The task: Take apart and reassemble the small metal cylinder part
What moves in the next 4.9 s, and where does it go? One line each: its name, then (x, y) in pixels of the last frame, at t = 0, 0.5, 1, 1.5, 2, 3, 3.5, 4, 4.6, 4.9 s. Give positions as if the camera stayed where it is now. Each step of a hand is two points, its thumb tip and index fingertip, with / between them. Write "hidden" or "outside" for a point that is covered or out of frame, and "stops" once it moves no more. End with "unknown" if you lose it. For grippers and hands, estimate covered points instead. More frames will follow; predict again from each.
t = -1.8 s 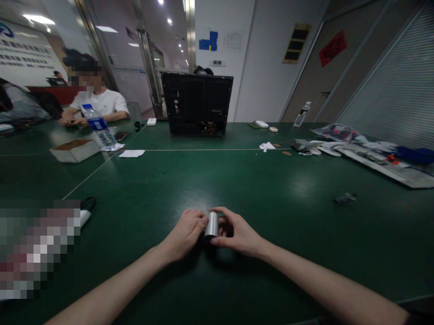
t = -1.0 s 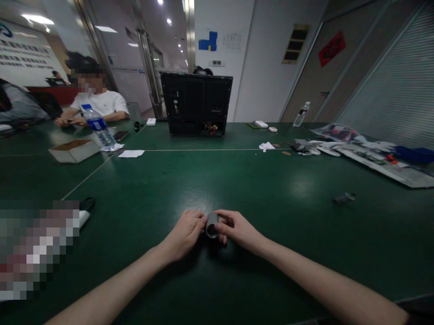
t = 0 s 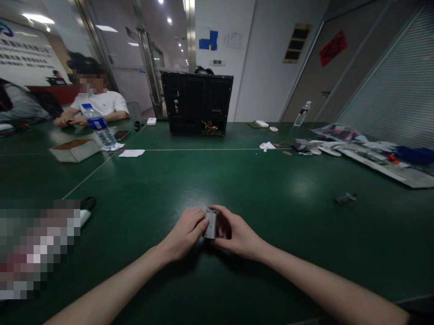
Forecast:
left hand: (210, 219)/(212, 228) (210, 219)/(207, 236) (214, 227)/(213, 229) (213, 226)/(215, 229) (217, 229)/(214, 224) (213, 223)/(216, 234) (209, 218)/(213, 233) (212, 219)/(210, 229) (213, 223)/(213, 230) (210, 217)/(211, 233)
right hand: (212, 244)/(209, 210) (212, 242)/(211, 209) (215, 243)/(212, 209) (215, 245)/(210, 210) (213, 248)/(209, 214) (211, 253)/(208, 217) (212, 240)/(210, 222) (211, 246)/(214, 211) (213, 246)/(210, 210) (212, 244)/(210, 215)

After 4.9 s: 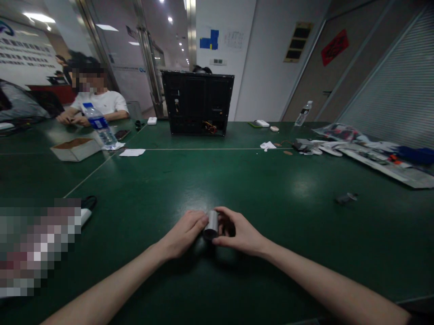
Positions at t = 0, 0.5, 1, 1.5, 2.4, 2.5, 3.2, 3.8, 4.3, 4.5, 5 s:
left hand: (211, 216)/(211, 233) (209, 219)/(211, 233) (216, 229)/(218, 231) (215, 231)/(217, 225) (217, 231)/(212, 229) (217, 231)/(213, 228) (212, 227)/(215, 225) (213, 227)/(217, 220) (218, 239)/(216, 227) (216, 236)/(215, 225) (213, 230)/(210, 222)
right hand: (212, 243)/(210, 214) (214, 243)/(213, 211) (213, 258)/(207, 217) (212, 253)/(207, 218) (212, 251)/(209, 217) (212, 250)/(209, 217) (211, 254)/(208, 215) (215, 236)/(210, 216) (220, 220)/(215, 219) (222, 218)/(218, 216) (220, 228)/(215, 225)

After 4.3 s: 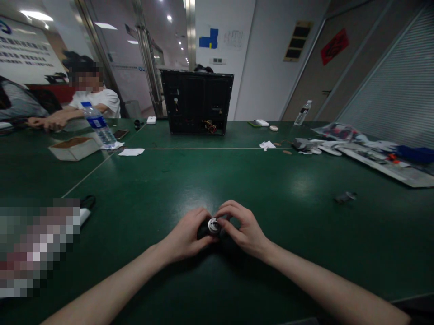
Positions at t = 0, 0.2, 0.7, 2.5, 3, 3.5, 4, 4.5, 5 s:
silver metal cylinder: (213, 227) (213, 226) (210, 222) hidden (398, 232) stops
left hand: (217, 239)/(216, 227) (216, 236)/(215, 225) (213, 230)/(210, 222) (203, 218)/(210, 214) (204, 220)/(209, 219) stops

